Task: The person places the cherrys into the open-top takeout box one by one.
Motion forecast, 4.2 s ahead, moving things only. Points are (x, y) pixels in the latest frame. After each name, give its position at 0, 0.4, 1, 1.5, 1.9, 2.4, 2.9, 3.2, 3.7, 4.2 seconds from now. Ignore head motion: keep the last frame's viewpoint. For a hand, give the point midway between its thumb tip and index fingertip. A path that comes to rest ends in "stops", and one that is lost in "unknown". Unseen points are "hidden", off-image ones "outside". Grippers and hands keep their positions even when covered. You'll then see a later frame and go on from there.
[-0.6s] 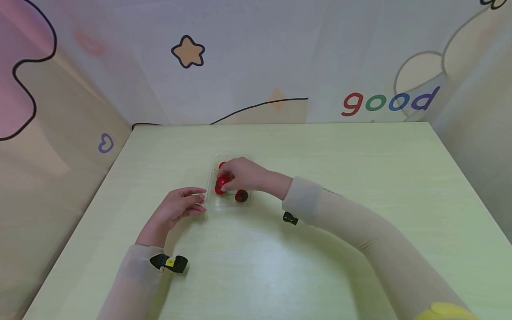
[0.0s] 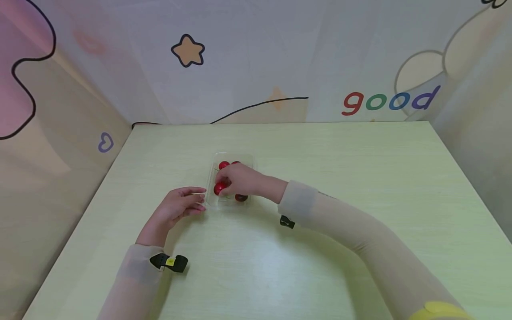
red cherry: (219, 188) (219, 193) (219, 197) (218, 199) stops
right hand: (223, 189) (222, 192) (223, 195) (224, 197) (224, 198) (223, 198) (224, 195) (228, 191) (236, 184) (257, 178)

